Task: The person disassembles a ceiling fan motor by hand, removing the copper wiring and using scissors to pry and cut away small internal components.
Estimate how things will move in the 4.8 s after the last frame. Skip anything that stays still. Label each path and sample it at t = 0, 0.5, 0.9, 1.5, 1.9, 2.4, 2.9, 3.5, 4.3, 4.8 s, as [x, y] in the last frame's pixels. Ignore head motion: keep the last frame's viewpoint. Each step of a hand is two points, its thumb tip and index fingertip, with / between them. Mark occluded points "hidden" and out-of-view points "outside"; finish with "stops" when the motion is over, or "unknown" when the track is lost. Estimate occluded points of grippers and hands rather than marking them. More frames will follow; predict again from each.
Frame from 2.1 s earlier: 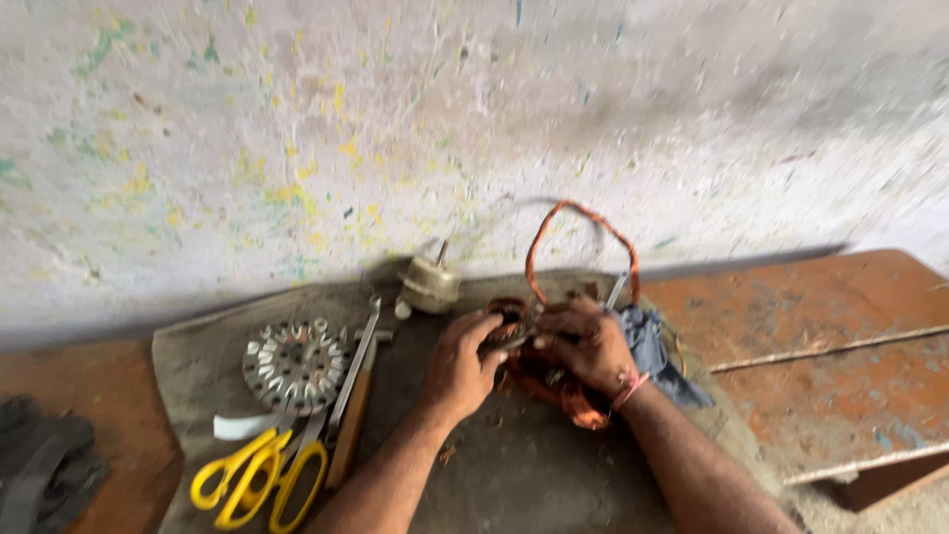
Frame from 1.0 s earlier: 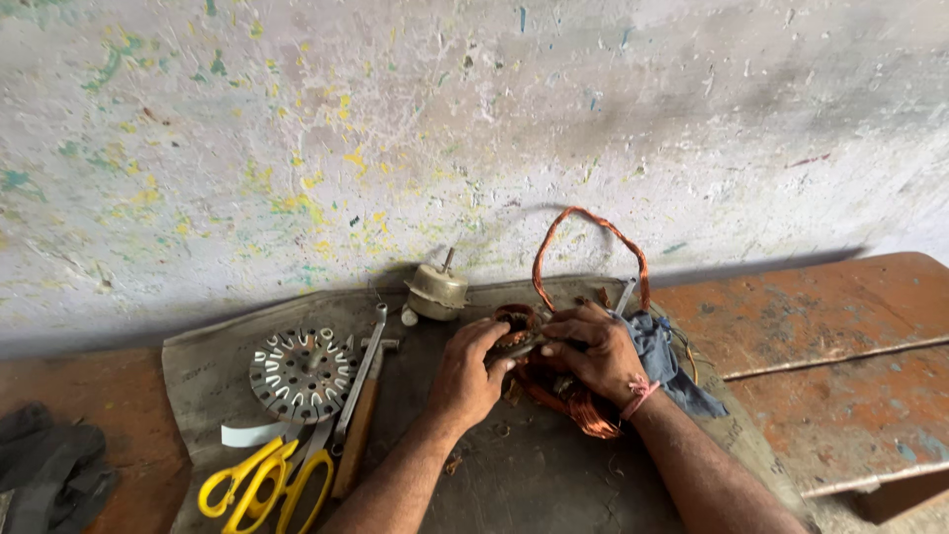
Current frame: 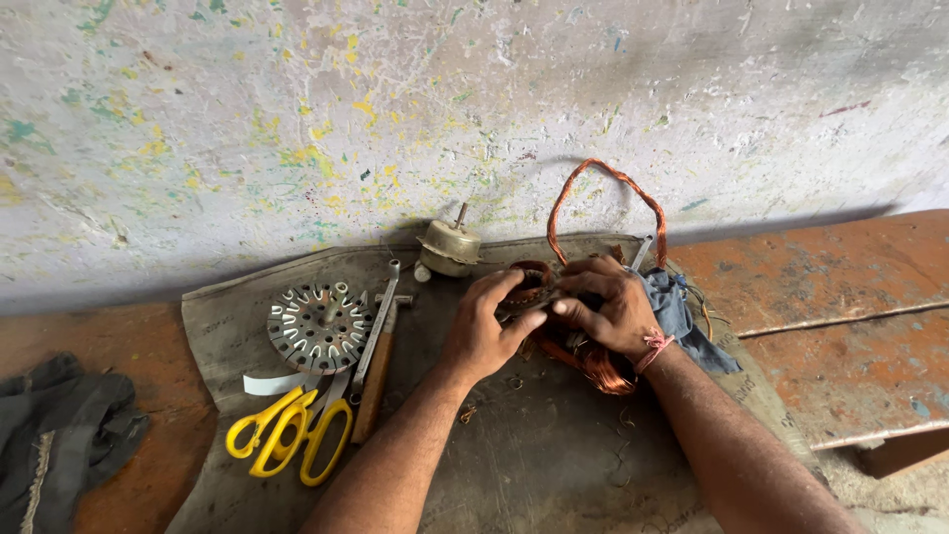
fan motor stator with metal housing: [528, 291] [522, 281] [529, 291] [528, 294] [532, 286] [533, 289] [532, 281] [535, 279] [506, 269] [501, 274]
copper winding bundle: [593, 365] [581, 366] [581, 366] [581, 366] [581, 366] [594, 360] [587, 358] [581, 377] [573, 356] [580, 336]
left hand: [539, 316]/[516, 275] [520, 269]/[512, 255] [523, 271]/[515, 261] [524, 271]/[515, 259] [523, 268]/[509, 255] [518, 267]/[507, 253] [518, 269]/[504, 253] [525, 286]/[517, 258] [489, 253]/[487, 267] [496, 259]/[486, 258]
right hand: [556, 306]/[559, 286] [534, 291]/[528, 264] [534, 291]/[527, 263] [534, 290]/[528, 263] [529, 296]/[531, 258] [537, 329]/[531, 257] [536, 306]/[535, 266] [550, 287]/[544, 276] [558, 294]/[563, 264] [643, 225]/[636, 208]

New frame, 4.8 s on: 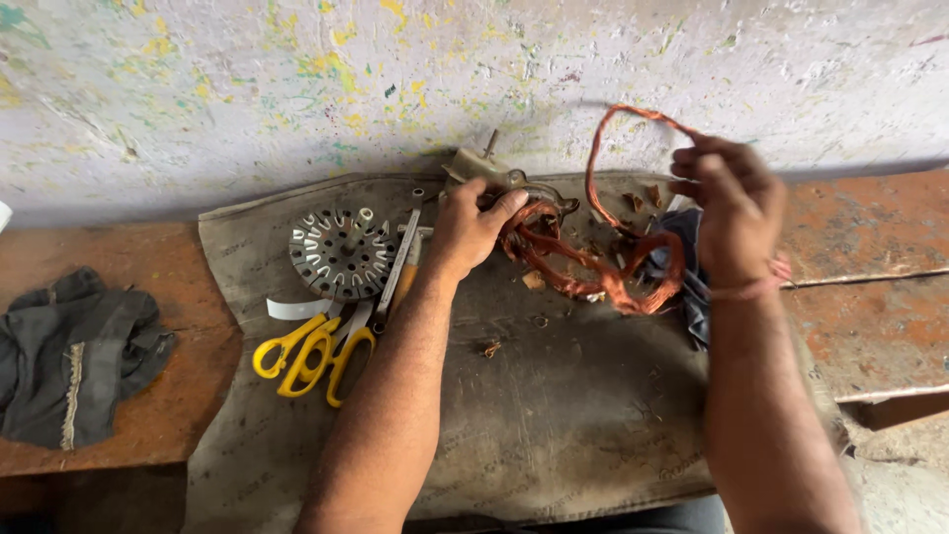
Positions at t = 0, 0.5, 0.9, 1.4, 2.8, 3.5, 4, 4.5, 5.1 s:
fan motor stator with metal housing: [528, 212] [523, 229] [554, 224] [553, 216] [563, 209] stops
copper winding bundle: [611, 285] [652, 257] [630, 284] [612, 314] [674, 291] stops
left hand: [524, 195]/[511, 194] [532, 193]/[521, 196] [552, 199]/[551, 186] [556, 203]/[546, 187] [563, 202]/[563, 193] [562, 204]/[562, 194] [561, 200]/[562, 192] stops
right hand: [699, 162]/[692, 142] [563, 285]/[560, 268] [568, 326]/[572, 296] [575, 255]/[578, 234] [572, 241]/[577, 236] [556, 248]/[579, 245] [561, 243]/[581, 234] [572, 238]/[588, 232] [565, 248]/[576, 237]

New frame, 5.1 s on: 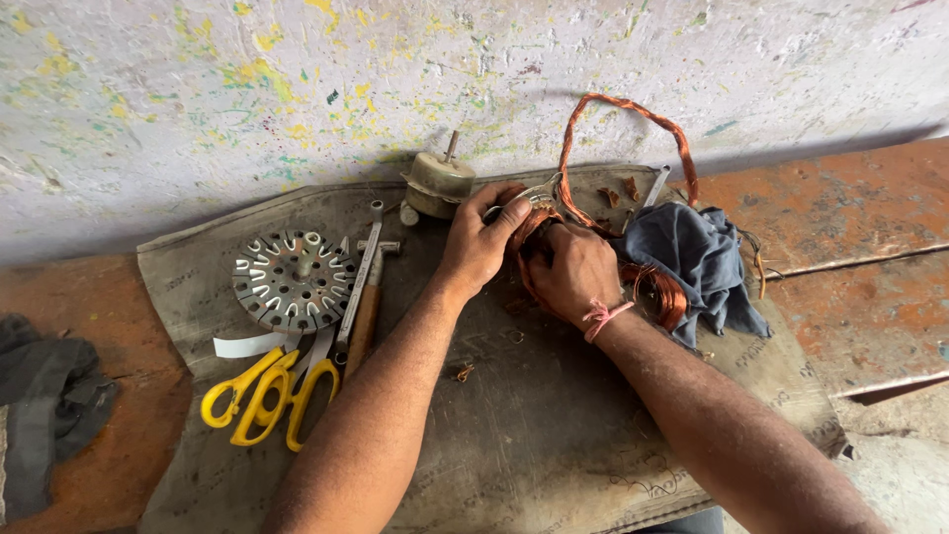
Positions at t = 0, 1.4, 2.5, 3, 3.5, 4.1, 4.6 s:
copper winding bundle: [655, 292] [662, 291] [668, 285] [666, 285] [667, 285] [662, 278] [672, 277]
right hand: [537, 257]/[548, 244] [540, 252]/[545, 239] [535, 255]/[552, 246] [545, 244]/[552, 238] [536, 245]/[548, 230] [526, 242]/[545, 230] [543, 240]/[551, 220]

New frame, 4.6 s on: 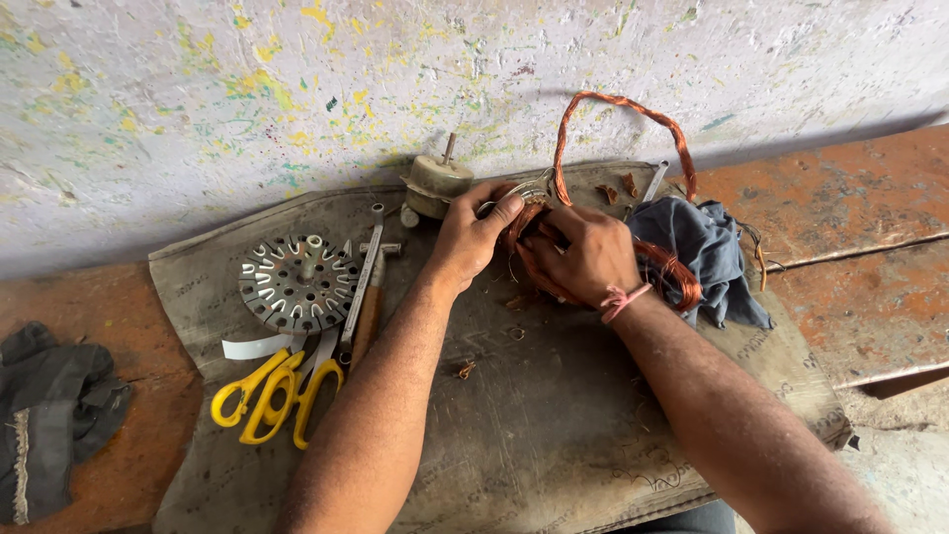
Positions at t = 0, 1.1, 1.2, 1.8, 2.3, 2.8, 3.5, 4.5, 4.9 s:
copper winding bundle: [667, 270] [676, 272] [687, 261] [638, 273] [643, 218] [649, 219] [651, 222] [652, 221] [646, 215]
left hand: [519, 199]/[521, 191] [531, 236]/[525, 192] [542, 237]/[529, 188] [509, 216]/[505, 186] [515, 227]/[501, 187] [518, 231]/[502, 187] [524, 238]/[513, 191] stops
right hand: [539, 237]/[547, 217] [556, 226]/[563, 189] [556, 225]/[550, 189] [520, 284]/[530, 266] [545, 274]/[544, 251] [542, 279]/[549, 261] stops

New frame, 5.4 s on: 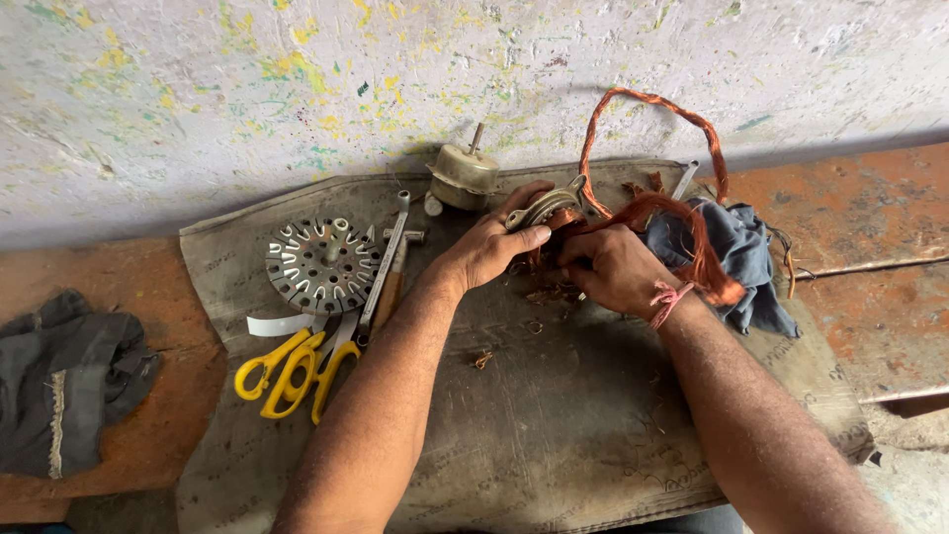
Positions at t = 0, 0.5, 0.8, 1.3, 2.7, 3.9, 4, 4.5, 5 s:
copper winding bundle: [679, 217] [671, 201] [670, 199] [666, 211] [677, 215] [676, 214] [679, 215] [664, 262] [664, 262]
large yellow-handled scissors: [292, 360] [292, 360] [292, 360] [292, 360] [292, 360] [292, 360] [292, 360] [292, 360] [254, 384]
left hand: [545, 237]/[551, 186] [546, 235]/[550, 182] [546, 235]/[550, 181] [548, 234]/[550, 183] [540, 228]/[533, 181] [544, 237]/[548, 182] [545, 239]/[547, 183] [535, 215]/[548, 177] [559, 252]/[552, 185]
right hand: [569, 275]/[562, 263] [563, 259]/[565, 241] [562, 256]/[564, 243] [561, 260]/[559, 245] [565, 258]/[562, 241] [559, 278]/[560, 267] [560, 276]/[561, 266] [480, 280]/[484, 269] [259, 412]/[245, 391]

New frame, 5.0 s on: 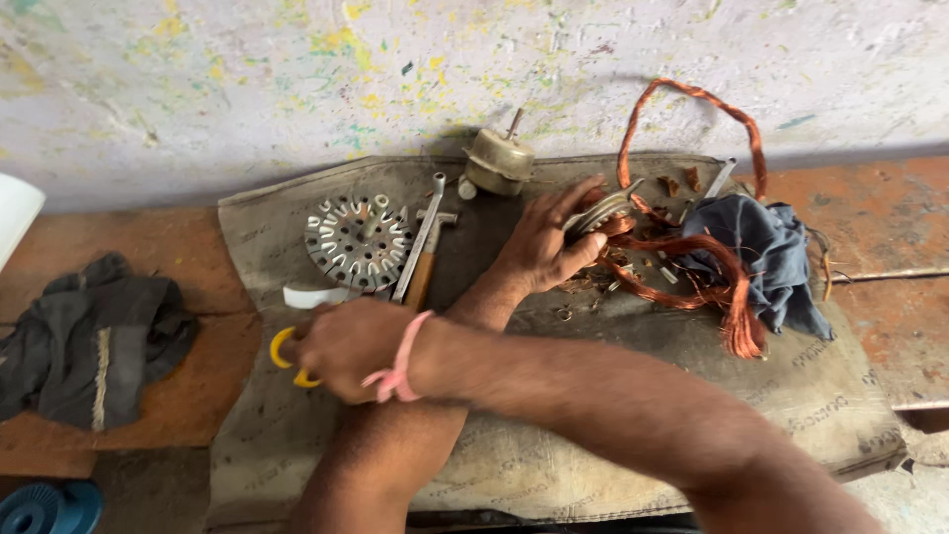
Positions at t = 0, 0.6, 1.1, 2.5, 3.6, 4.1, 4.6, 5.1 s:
fan motor stator with metal housing: [602, 217] [601, 215] [588, 208] [582, 199] stops
copper winding bundle: [712, 260] [712, 260] [712, 260] [712, 260] [712, 260] [707, 201] [713, 216] [709, 215]
large yellow-handled scissors: [297, 353] [271, 388] [735, 239] [733, 205] [705, 261] [718, 310] [664, 330] [664, 327]
left hand: [602, 243]/[599, 177] [602, 234]/[595, 178] [594, 219]/[591, 180] [588, 214]/[570, 178] [581, 225]/[570, 180] [581, 223]/[558, 173] [581, 220]/[579, 178] [581, 221]/[581, 182]
right hand: [307, 376]/[295, 355] [308, 395]/[300, 383] [702, 258]/[724, 211] [628, 234]/[634, 221] [641, 265]/[625, 247] [620, 252]/[621, 241] [620, 276]/[603, 252] [619, 278]/[598, 251]

